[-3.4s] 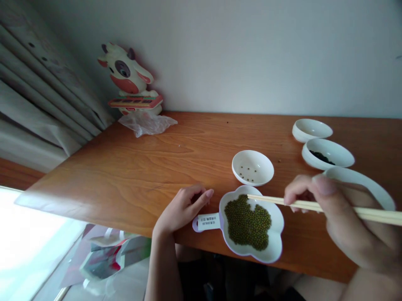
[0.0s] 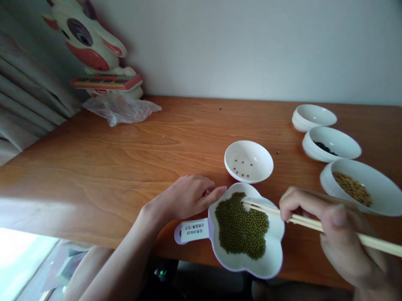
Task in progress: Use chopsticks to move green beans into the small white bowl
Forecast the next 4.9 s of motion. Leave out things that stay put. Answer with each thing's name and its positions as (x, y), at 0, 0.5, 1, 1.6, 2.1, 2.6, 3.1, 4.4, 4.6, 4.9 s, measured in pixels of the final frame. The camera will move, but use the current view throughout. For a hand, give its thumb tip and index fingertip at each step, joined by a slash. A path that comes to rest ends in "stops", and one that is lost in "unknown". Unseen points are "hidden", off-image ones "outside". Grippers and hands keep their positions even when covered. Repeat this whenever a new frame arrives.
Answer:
pair of wooden chopsticks: (322, 227) (324, 223) (325, 219) (324, 223) (324, 224) (328, 219) (376, 174) (312, 225) (314, 220) (320, 219)
green mung bean: hidden hidden hidden hidden hidden (247, 198) (254, 160) hidden hidden hidden
right hand: (331, 215)/(294, 230) (325, 207)/(288, 225) (312, 196)/(282, 220) (348, 205)/(290, 224) (352, 209)/(291, 224) (392, 209)/(302, 224) outside/(302, 175) (303, 208)/(279, 224) (305, 202)/(282, 221) (336, 204)/(290, 225)

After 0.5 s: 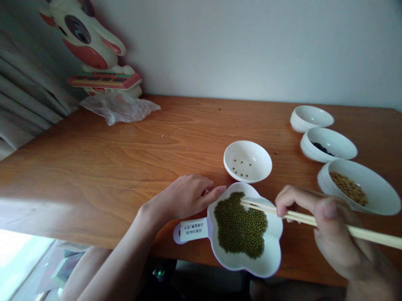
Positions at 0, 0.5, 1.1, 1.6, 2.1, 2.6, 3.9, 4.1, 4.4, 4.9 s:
pair of wooden chopsticks: (322, 222) (322, 218) (321, 222) (321, 223) (325, 218) (371, 174) (310, 224) (312, 219) (317, 218) (317, 219)
green mung bean: hidden hidden hidden hidden (246, 198) (253, 160) hidden hidden hidden hidden
right hand: (322, 207)/(286, 224) (310, 195)/(281, 219) (344, 204)/(288, 223) (349, 208)/(289, 223) (387, 208)/(299, 223) (400, 139)/(300, 175) (301, 207)/(277, 224) (303, 201)/(280, 220) (333, 203)/(288, 224) (313, 201)/(280, 222)

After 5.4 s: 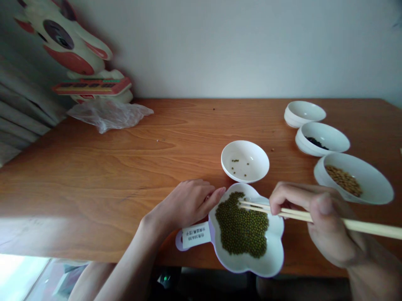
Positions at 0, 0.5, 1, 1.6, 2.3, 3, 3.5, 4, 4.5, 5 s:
pair of wooden chopsticks: (320, 218) (326, 219) (335, 208) (370, 197) (345, 231) (339, 228) (336, 230) (338, 231) (344, 231) (347, 189)
green mung bean: hidden hidden (248, 191) (254, 168) hidden hidden hidden hidden hidden hidden
green mung bean: hidden hidden hidden hidden hidden hidden hidden hidden (250, 201) (253, 169)
right hand: (319, 202)/(282, 222) (313, 203)/(281, 222) (393, 185)/(301, 211) outside/(309, 189) (350, 212)/(297, 228) (328, 204)/(293, 226) (340, 209)/(292, 230) (323, 207)/(288, 227) (369, 211)/(298, 229) (389, 163)/(300, 184)

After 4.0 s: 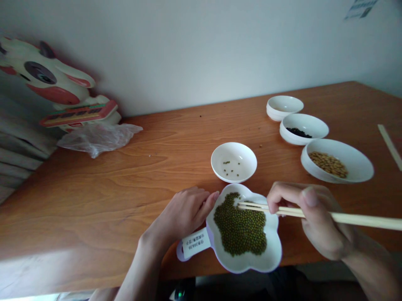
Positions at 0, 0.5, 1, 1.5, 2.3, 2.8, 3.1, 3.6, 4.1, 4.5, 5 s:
pair of wooden chopsticks: (320, 215) (322, 215) (321, 174) (310, 216) (303, 218) (306, 215) (310, 212) (310, 204) (316, 138) (313, 193) (318, 213)
green mung bean: hidden (239, 201) (240, 169) hidden hidden hidden hidden hidden hidden hidden hidden
green mung bean: hidden hidden hidden hidden hidden hidden hidden (233, 196) (226, 157) hidden hidden
right hand: (302, 195)/(279, 219) (335, 192)/(287, 219) (346, 145)/(284, 176) (330, 197)/(287, 223) (304, 200)/(276, 223) (319, 196)/(281, 222) (307, 192)/(278, 218) (352, 180)/(287, 211) (334, 86)/(272, 154) (304, 164)/(278, 196) (296, 195)/(282, 220)

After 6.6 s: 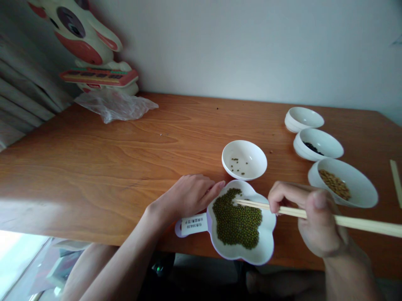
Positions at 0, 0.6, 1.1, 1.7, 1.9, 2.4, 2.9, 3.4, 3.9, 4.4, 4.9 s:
pair of wooden chopsticks: (318, 217) (317, 215) (319, 213) (321, 214) (322, 214) (330, 183) (324, 183) (325, 200) (320, 206) (315, 218) (311, 223)
right hand: (312, 195)/(278, 218) (303, 194)/(276, 218) (315, 192)/(279, 215) (306, 193)/(275, 215) (304, 192)/(277, 216) (390, 157)/(298, 181) (313, 163)/(291, 177) (292, 179)/(288, 198) (331, 188)/(296, 210) (281, 197)/(272, 212) (282, 202)/(269, 218)

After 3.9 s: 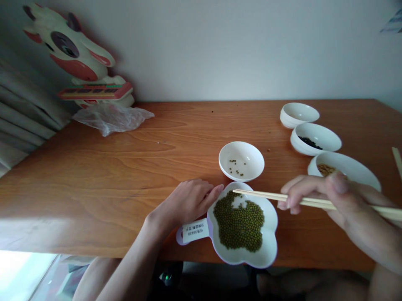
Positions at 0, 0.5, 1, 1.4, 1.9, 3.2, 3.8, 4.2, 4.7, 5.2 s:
pair of wooden chopsticks: (318, 203) (313, 216) (310, 221) (311, 224) (310, 223) (316, 218) (320, 216) (320, 218) (320, 217) (322, 215)
right hand: (326, 184)/(295, 209) (278, 196)/(272, 212) (279, 202)/(269, 219) (275, 203)/(266, 221) (274, 202)/(261, 222) (284, 194)/(268, 218) (290, 192)/(272, 219) (285, 191)/(268, 217) (287, 192)/(272, 219) (290, 192)/(273, 219)

